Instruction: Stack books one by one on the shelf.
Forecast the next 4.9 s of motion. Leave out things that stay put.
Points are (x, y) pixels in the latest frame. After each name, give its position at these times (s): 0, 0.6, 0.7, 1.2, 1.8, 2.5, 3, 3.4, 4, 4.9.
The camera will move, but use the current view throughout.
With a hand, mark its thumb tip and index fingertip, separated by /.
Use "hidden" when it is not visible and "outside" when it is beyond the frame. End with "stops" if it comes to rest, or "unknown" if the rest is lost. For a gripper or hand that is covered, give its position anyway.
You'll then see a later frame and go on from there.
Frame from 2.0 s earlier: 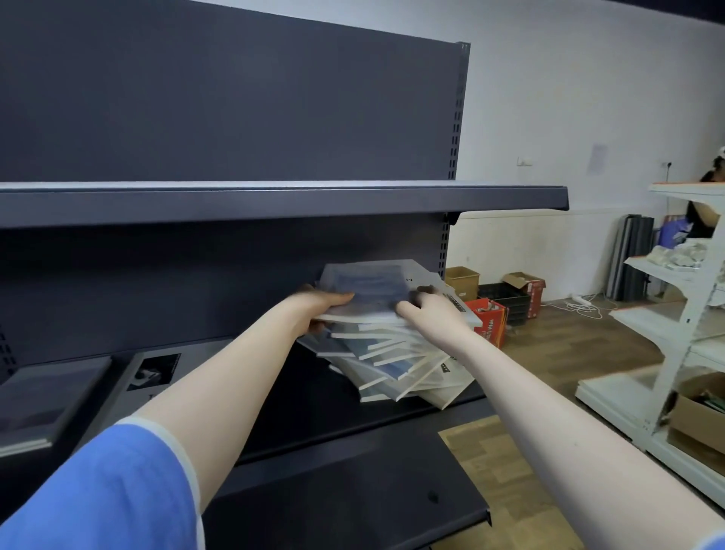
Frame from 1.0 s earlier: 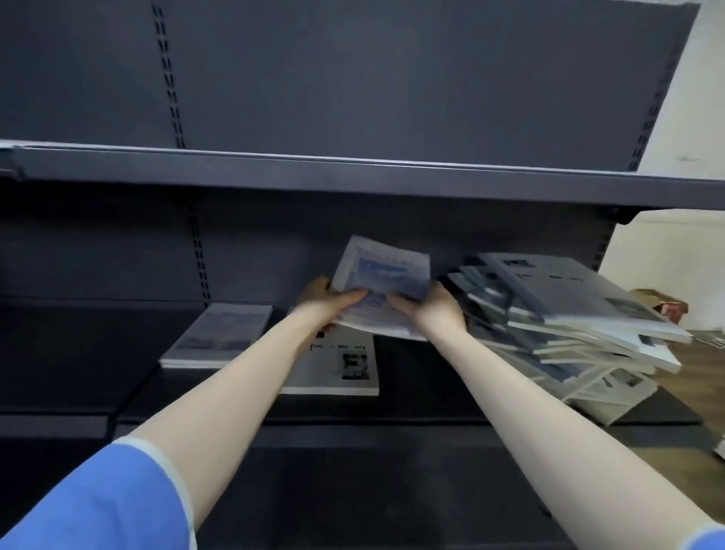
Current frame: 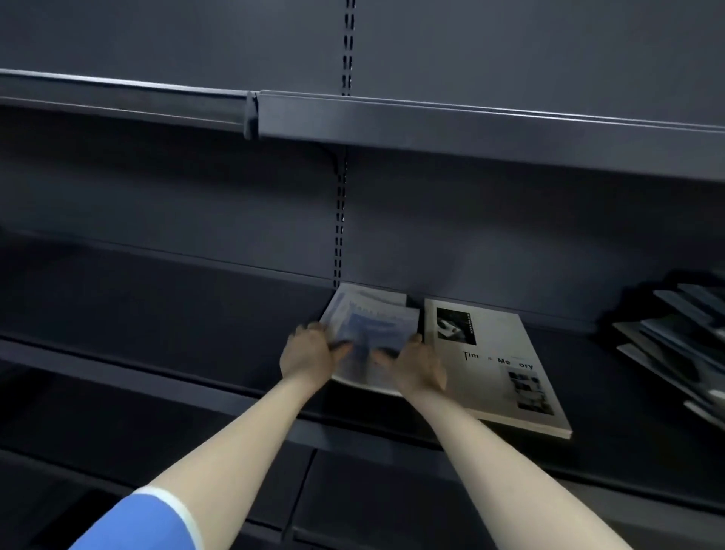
small blue-and-white book: (372, 342) (367, 326) (365, 322) (364, 319) stops
white Time & Memory book with two small photos: outside outside outside outside outside outside outside (690, 310) (692, 310) (518, 302)
left hand: (350, 339)/(319, 332) (346, 319)/(328, 315) (345, 313)/(327, 312) (342, 310)/(324, 307) (358, 303)/(333, 294) (555, 288)/(493, 273) outside/(717, 303) outside outside (537, 304)/(501, 292)
right hand: (371, 344)/(416, 331) (372, 323)/(413, 322) (373, 318)/(412, 315) (376, 310)/(411, 304) (409, 312)/(433, 303) (678, 292)/(699, 268) outside outside outside (622, 314)/(661, 309)

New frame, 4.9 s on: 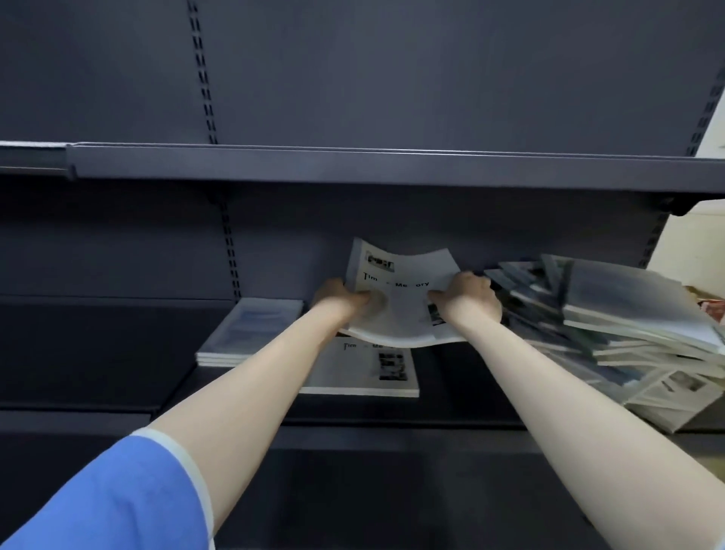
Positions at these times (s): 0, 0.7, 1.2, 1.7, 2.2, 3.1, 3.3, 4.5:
white Time & Memory book with two small photos: (400, 296) (352, 361) (353, 359) (358, 353) (358, 347) (365, 347) stops
left hand: (371, 289)/(352, 285) (319, 356)/(307, 355) (316, 355)/(299, 363) (322, 346)/(306, 353) (323, 341)/(306, 349) (347, 316)/(326, 311) (370, 299)/(346, 291) (616, 292)/(552, 284)
right hand: (433, 288)/(465, 281) (378, 355)/(407, 353) (376, 351)/(407, 352) (381, 342)/(412, 351) (387, 337)/(410, 348) (410, 318)/(428, 310) (441, 296)/(463, 283) (693, 305)/(714, 321)

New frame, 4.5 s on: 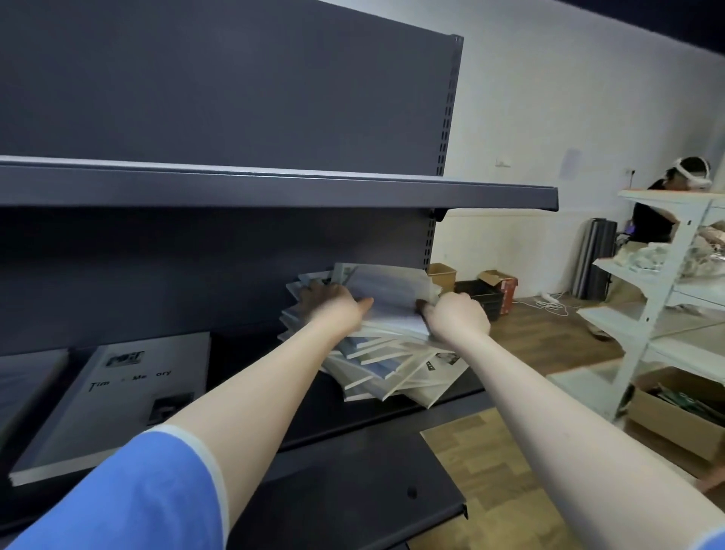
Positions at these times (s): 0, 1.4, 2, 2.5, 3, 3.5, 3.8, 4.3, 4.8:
small pale blue book: (389, 297) (272, 296) (71, 363) outside outside (11, 418) (20, 410) (29, 404) (27, 403)
left hand: (369, 295)/(328, 293) (231, 300)/(209, 300) outside outside outside outside outside outside outside
right hand: (424, 298)/(444, 308) (282, 284)/(305, 292) (55, 354)/(84, 361) outside/(11, 405) outside/(9, 406) outside/(36, 393) (11, 395)/(40, 386) (29, 377)/(58, 371) (13, 371)/(49, 374)

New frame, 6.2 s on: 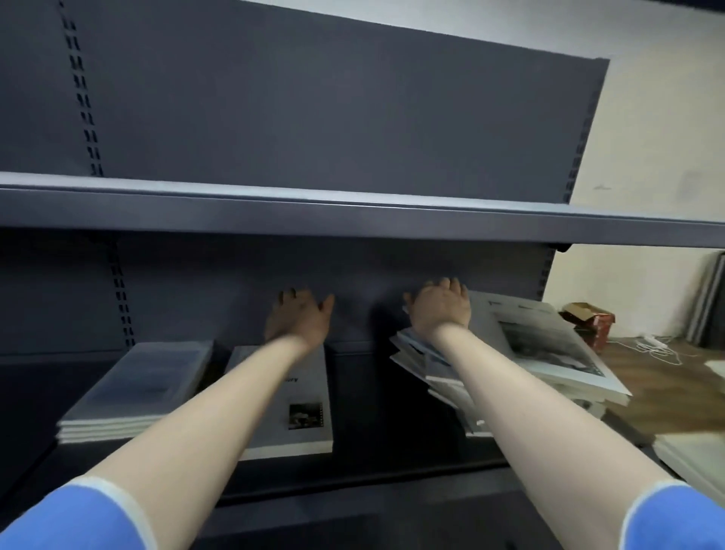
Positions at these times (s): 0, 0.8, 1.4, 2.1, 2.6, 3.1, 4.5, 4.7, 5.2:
white Time & Memory book with large landscape photo: (536, 339) (531, 336) (530, 332) (392, 322) (292, 361) (256, 415) (274, 390) stops
left hand: (330, 294)/(305, 292) (504, 329)/(458, 323) (482, 320)/(453, 319) (346, 312)/(324, 321) (247, 353)/(228, 362) (210, 408)/(186, 412) (225, 394)/(208, 395) (223, 395)/(207, 390) (215, 399)/(206, 405)
right hand: (410, 291)/(433, 284) (577, 338)/(594, 336) (565, 329)/(582, 342) (424, 303)/(456, 305) (329, 344)/(361, 343) (295, 396)/(327, 392) (310, 375)/(331, 371) (313, 375)/(332, 369) (328, 385)/(333, 376)

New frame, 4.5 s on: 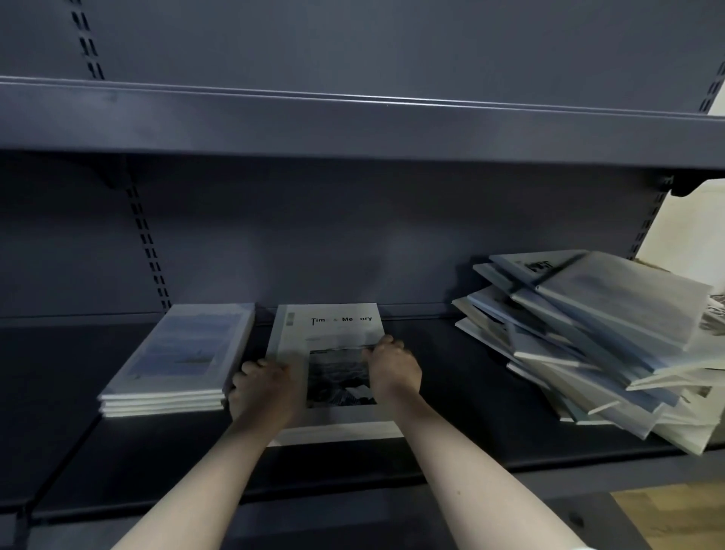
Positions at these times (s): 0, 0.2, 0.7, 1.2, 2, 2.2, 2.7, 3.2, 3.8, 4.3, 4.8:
small blue One Day book: (625, 295) (625, 295) (625, 295) (625, 295) (625, 295) (625, 295) (625, 295) (612, 294) (610, 293) (589, 299) (497, 278)
left hand: (275, 365)/(256, 365) (273, 367)/(254, 360) (264, 371)/(254, 377) (297, 340)/(269, 325) (423, 277)/(385, 257) (477, 272)/(434, 248) (582, 284)/(521, 291) (605, 291)/(524, 288) (628, 310)/(537, 273) (594, 299)/(544, 295) (475, 267)/(456, 277)
right hand: (368, 345)/(389, 340) (370, 344)/(389, 337) (389, 356)/(392, 345) (380, 332)/(403, 327) (524, 267)/(549, 249) (578, 271)/(604, 257) (642, 282)/(669, 289) (623, 291)/(654, 291) (629, 282)/(669, 286) (606, 289)/(633, 268) (511, 263)/(521, 280)

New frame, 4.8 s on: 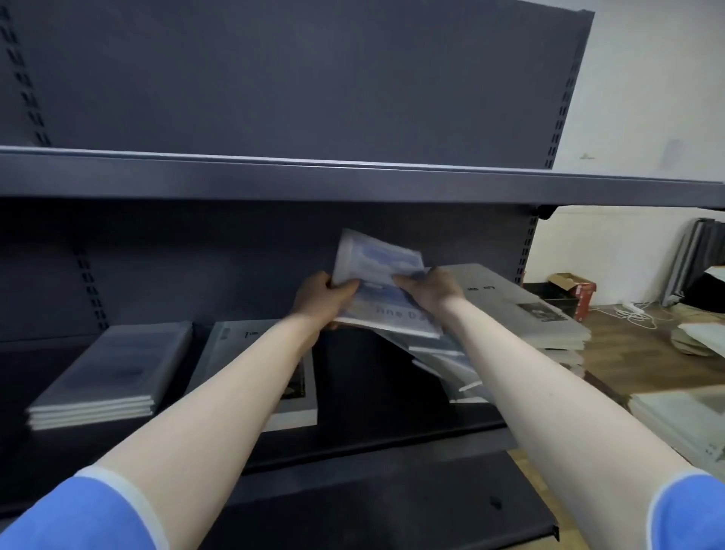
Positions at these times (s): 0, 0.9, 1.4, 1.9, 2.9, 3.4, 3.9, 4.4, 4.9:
small blue One Day book: (383, 286) (136, 356) (98, 390) (94, 392) (116, 362) (117, 358) (118, 358) (109, 358) (109, 358)
left hand: (360, 276)/(348, 285) (90, 347)/(90, 350) (45, 382)/(38, 392) (51, 389)/(33, 402) (82, 358)/(60, 369) (78, 356)/(68, 371) (79, 353)/(66, 371) (81, 335)/(57, 339) (199, 308)/(170, 298)
right hand: (393, 273)/(406, 287) (158, 341)/(188, 355) (119, 371)/(163, 372) (127, 370)/(178, 358) (150, 345)/(194, 334) (155, 339)/(192, 333) (158, 341)/(192, 333) (162, 326)/(192, 316) (283, 294)/(306, 274)

